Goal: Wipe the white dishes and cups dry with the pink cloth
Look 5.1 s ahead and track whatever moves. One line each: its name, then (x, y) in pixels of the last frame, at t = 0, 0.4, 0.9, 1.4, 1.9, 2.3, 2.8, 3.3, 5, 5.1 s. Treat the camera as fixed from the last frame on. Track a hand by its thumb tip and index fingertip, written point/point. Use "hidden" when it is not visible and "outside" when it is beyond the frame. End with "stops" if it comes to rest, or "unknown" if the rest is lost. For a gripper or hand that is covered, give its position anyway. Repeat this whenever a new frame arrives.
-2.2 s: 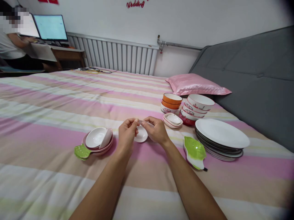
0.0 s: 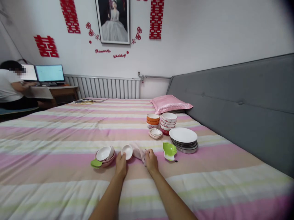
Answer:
small white dish: (127, 152) (126, 160) (123, 171) (123, 171) (124, 170) (125, 169) (126, 169) (127, 169) (131, 169) (132, 173)
pale pink cloth: (139, 153) (141, 165) (140, 165) (139, 165) (139, 163) (140, 162) (140, 162) (141, 163) (143, 162) (145, 163)
right hand: (147, 151)/(146, 153) (152, 165)/(149, 167) (153, 168)/(148, 169) (152, 168)/(149, 168) (153, 167)/(150, 167) (154, 166)/(151, 167) (155, 167)/(152, 167) (155, 167)/(152, 167) (157, 165)/(155, 169) (158, 163)/(156, 167)

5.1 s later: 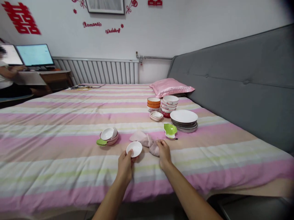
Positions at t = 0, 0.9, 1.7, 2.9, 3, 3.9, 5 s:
small white dish: (134, 149) (144, 149) (146, 149) (149, 150) (150, 150) (147, 161) (143, 159)
pale pink cloth: (146, 141) (142, 137) (143, 137) (142, 138) (142, 138) (144, 140) (142, 141)
left hand: (133, 149)/(134, 149) (147, 150)/(142, 147) (149, 152)/(144, 146) (152, 156)/(146, 146) (152, 156)/(146, 146) (143, 163)/(150, 149) unknown
right hand: (158, 140)/(156, 144) (152, 142)/(151, 144) (152, 146)/(154, 145) (153, 146)/(157, 144) (153, 146)/(158, 144) (149, 152)/(147, 149) (146, 154)/(145, 148)

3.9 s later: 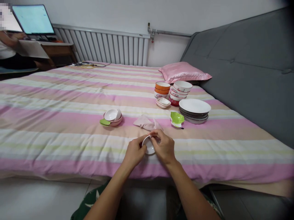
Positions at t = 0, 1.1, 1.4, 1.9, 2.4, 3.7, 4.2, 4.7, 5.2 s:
small white dish: (149, 145) (144, 143) (143, 143) (139, 141) (146, 146) (149, 137) (149, 133) (148, 138) (147, 140)
right hand: (152, 137)/(150, 134) (149, 139)/(149, 133) (154, 139)/(150, 131) (158, 137)/(153, 134) (148, 137)/(145, 133) (155, 131)/(151, 128) (156, 131)/(152, 132) (157, 134)/(152, 129) (154, 136)/(148, 131)

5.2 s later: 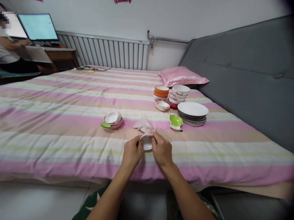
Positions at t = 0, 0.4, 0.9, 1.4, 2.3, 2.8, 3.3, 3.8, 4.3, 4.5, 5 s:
small white dish: (147, 142) (148, 138) (150, 136) (147, 142) (146, 143) (147, 142) (147, 141) (148, 137) (149, 135) (149, 137) (148, 139)
left hand: (142, 141)/(146, 136) (147, 139)/(147, 135) (151, 140)/(148, 136) (144, 141)/(146, 137) (142, 142)/(146, 138) (143, 142)/(147, 137) (144, 141)/(147, 137) (149, 140)/(147, 137) stops
right hand: (154, 138)/(148, 133) (155, 134)/(151, 132) (156, 134)/(154, 139) (155, 137)/(151, 133) (152, 138)/(146, 133) (153, 137)/(147, 133) (153, 136)/(148, 132) (155, 134)/(152, 131) (155, 135)/(152, 139) (156, 134)/(153, 136) (155, 134)/(152, 133)

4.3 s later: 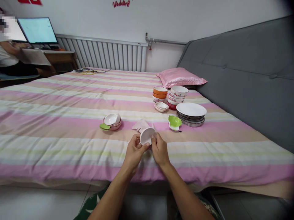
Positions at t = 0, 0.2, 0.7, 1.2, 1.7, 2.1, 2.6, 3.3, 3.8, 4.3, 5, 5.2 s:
small white dish: (147, 136) (148, 138) (147, 140) (144, 136) (143, 136) (143, 135) (144, 133) (148, 136) (147, 140) (141, 135) (145, 135) (147, 136)
pale pink cloth: (142, 125) (142, 126) (142, 126) (143, 124) (146, 126) (145, 125) (146, 124) (143, 126) (144, 127) (147, 128) (149, 127) (145, 126)
left hand: (151, 143)/(146, 137) (151, 142)/(148, 138) (149, 142)/(147, 139) (146, 139)/(144, 137) (145, 139)/(141, 137) (145, 139)/(142, 136) (145, 138)/(141, 133) (149, 140)/(146, 134) (147, 139)/(147, 141) (141, 136)/(140, 137) (146, 139)/(143, 134) (149, 141)/(146, 134)
right hand: (153, 136)/(151, 140) (155, 135)/(152, 137) (154, 135)/(151, 134) (151, 137)/(149, 136) (157, 134)/(157, 133) (149, 139)/(146, 139) (147, 140)/(143, 139) (152, 135)/(159, 136) (153, 134)/(154, 134) (151, 136)/(151, 133) (150, 136)/(150, 138) (150, 136)/(149, 137)

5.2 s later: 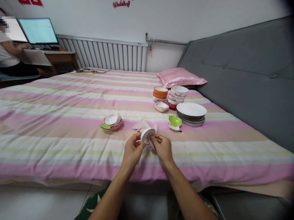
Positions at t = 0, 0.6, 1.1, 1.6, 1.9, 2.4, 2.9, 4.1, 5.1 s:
small white dish: (148, 136) (148, 137) (147, 140) (147, 141) (147, 144) (145, 148) (151, 137) (146, 143) (149, 138)
right hand: (151, 135)/(150, 137) (152, 135)/(151, 135) (150, 137)/(149, 135) (150, 137)/(148, 135) (150, 139)/(148, 137) (148, 142)/(144, 140) (153, 135)/(152, 135) (150, 139)/(149, 136) (150, 138)/(153, 133)

